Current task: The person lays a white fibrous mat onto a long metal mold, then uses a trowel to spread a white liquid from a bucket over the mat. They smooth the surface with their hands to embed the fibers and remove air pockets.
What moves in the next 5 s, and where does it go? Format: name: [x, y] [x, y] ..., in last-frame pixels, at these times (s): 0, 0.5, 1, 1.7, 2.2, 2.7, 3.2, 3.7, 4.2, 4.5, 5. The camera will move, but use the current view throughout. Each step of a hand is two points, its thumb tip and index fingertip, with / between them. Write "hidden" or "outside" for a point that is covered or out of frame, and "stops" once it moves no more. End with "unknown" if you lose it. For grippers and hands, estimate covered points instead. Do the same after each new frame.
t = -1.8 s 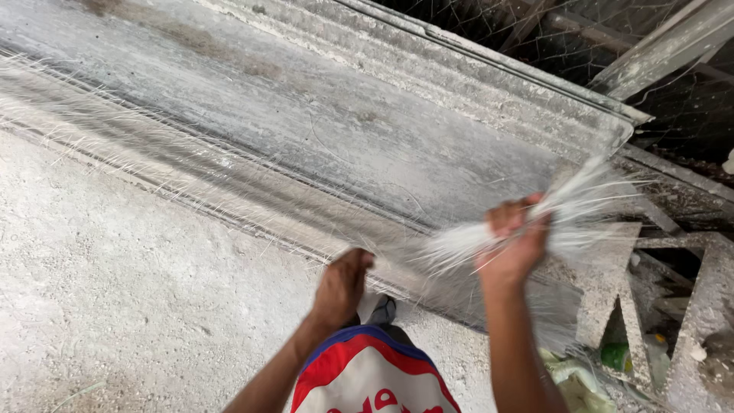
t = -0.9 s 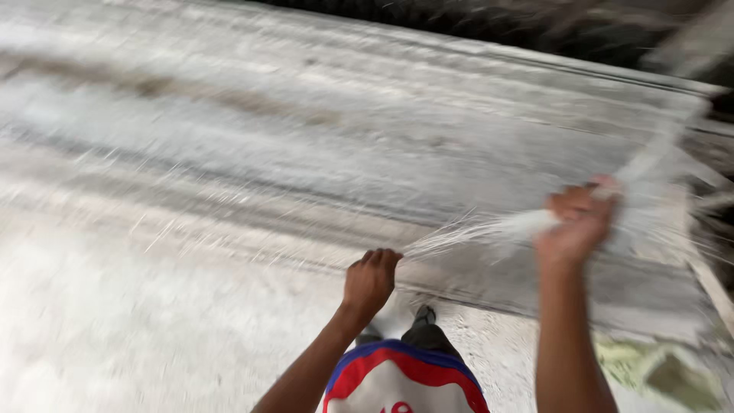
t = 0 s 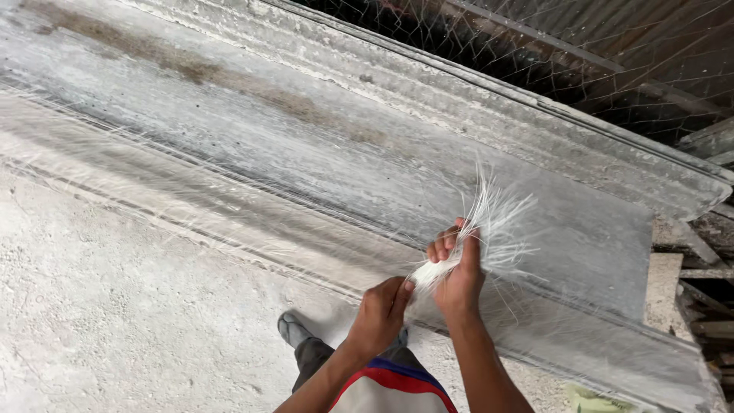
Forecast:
bundle of white fibers: [456, 249] [538, 237] [362, 229] [491, 231] [380, 224] [158, 186] [224, 156] [90, 143] [92, 118] outside outside
left hand: [404, 281]/[401, 275] [315, 237]/[308, 243] [309, 250]/[314, 238] [240, 266]/[238, 263] [183, 229]/[185, 225] [96, 215]/[113, 218] [89, 196]/[92, 201] [34, 178]/[48, 184] outside outside outside
right hand: [480, 231]/[463, 222] [580, 222]/[567, 215] [390, 208]/[377, 200] [533, 216]/[532, 206] [415, 201]/[403, 196] [189, 153]/[174, 150] [250, 129]/[235, 123] [109, 103]/[102, 101] [104, 89]/[92, 84] outside outside

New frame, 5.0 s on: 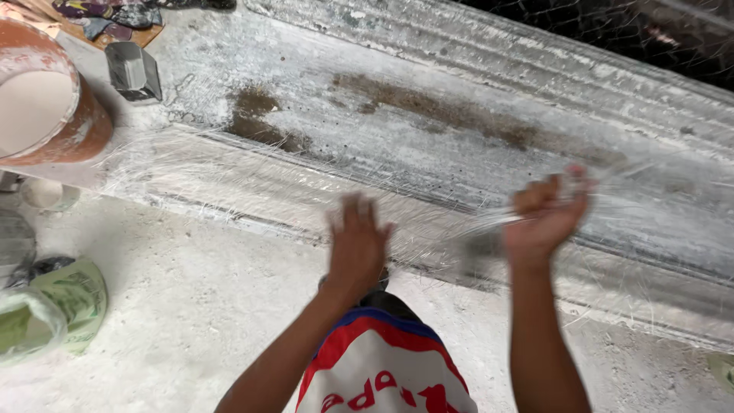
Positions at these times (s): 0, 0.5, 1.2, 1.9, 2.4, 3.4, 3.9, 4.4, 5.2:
bundle of white fibers: [545, 206] [558, 168] [375, 149] [234, 104] hidden hidden hidden hidden hidden
rectangular metal scoop: [133, 71] [133, 71] [133, 71] [133, 71] [133, 71] [191, 119] [95, 163] outside [28, 136]
left hand: [391, 225]/[369, 198] [316, 221]/[317, 221] [182, 187]/[177, 182] [139, 174]/[143, 167] [107, 159]/[109, 145] [167, 132]/[191, 129] [61, 178]/[72, 160] [24, 153]/outside outside/[0, 141]
right hand: [589, 182]/[563, 176] [614, 141]/[587, 144] [411, 114]/[386, 129] [231, 92]/[224, 95] [196, 178]/[193, 143] [335, 227]/[326, 229] [193, 171]/[197, 154] [167, 181]/[170, 165] [237, 189]/[239, 176]

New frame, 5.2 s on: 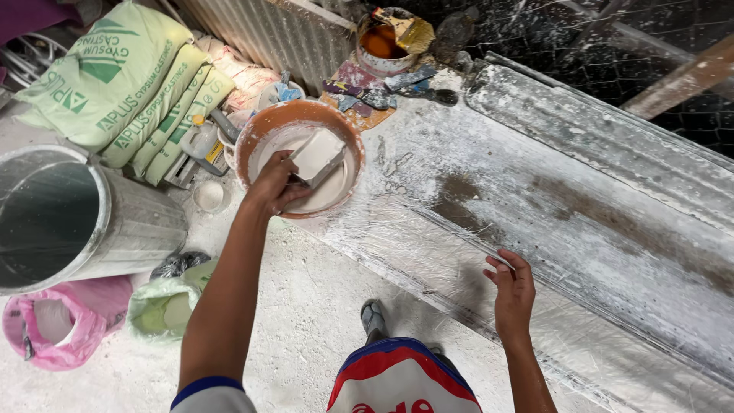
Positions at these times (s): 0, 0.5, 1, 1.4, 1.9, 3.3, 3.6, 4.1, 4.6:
rectangular metal scoop: [315, 157] [349, 167] [375, 205] [379, 207] [426, 216] [731, 385] outside outside outside
left hand: [294, 167]/[295, 156] [322, 175]/[323, 156] [358, 208]/[358, 195] [364, 208]/[362, 194] [414, 213]/[416, 200] outside outside outside outside
right hand: [502, 266]/[500, 253] [546, 301]/[543, 289] [567, 354]/[565, 340] [557, 363]/[554, 350] [578, 393]/[578, 380] outside outside outside outside

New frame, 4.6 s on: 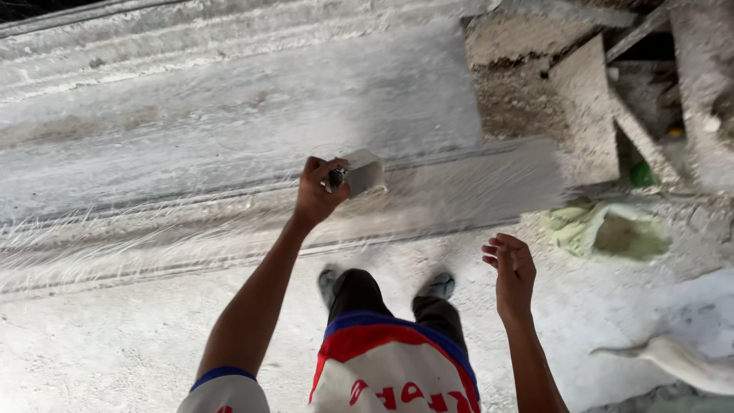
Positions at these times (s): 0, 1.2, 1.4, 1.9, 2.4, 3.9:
rectangular metal scoop: [360, 174] [478, 157] [436, 168] [244, 256] [107, 344] outside
left hand: [346, 185]/[344, 163] [480, 169]/[470, 146] [444, 182]/[431, 162] [264, 264]/[243, 250] [140, 341]/[122, 333] outside
right hand: [502, 247]/[498, 238] [506, 207]/[500, 203] [501, 205]/[494, 200] [418, 236]/[413, 226] [215, 324]/[217, 311] outside

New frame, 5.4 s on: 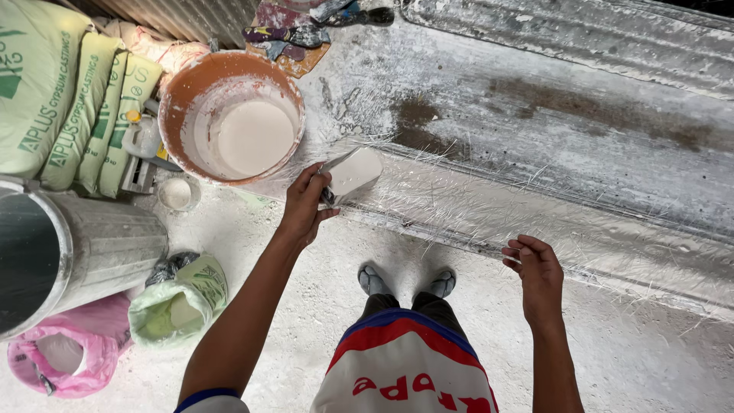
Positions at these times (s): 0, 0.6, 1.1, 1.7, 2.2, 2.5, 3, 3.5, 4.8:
rectangular metal scoop: [351, 173] [340, 182] [364, 185] [469, 190] [573, 200] [658, 207] outside outside outside
left hand: [327, 177]/[326, 165] [322, 184]/[320, 175] [349, 185]/[347, 174] [458, 191]/[456, 175] [562, 197]/[558, 182] [649, 204]/[643, 189] outside outside outside
right hand: [526, 251]/[520, 241] [535, 256]/[527, 246] [540, 257]/[532, 247] [601, 275]/[593, 263] [720, 329]/[708, 315] outside outside outside outside

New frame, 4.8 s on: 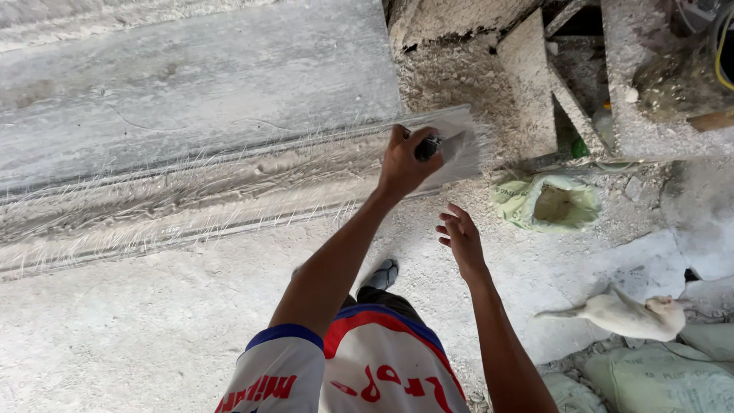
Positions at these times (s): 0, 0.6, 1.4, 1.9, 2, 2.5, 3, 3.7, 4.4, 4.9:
rectangular metal scoop: [445, 145] [401, 156] [200, 226] outside outside outside outside outside outside outside
left hand: [440, 156]/[432, 131] [403, 177]/[393, 150] [215, 241]/[192, 225] [9, 350]/outside outside outside outside outside outside outside
right hand: [450, 220]/[449, 206] [422, 210]/[423, 197] [388, 250]/[384, 241] [189, 331]/[190, 320] [161, 340]/[162, 328] [26, 333]/[27, 328] outside outside outside outside

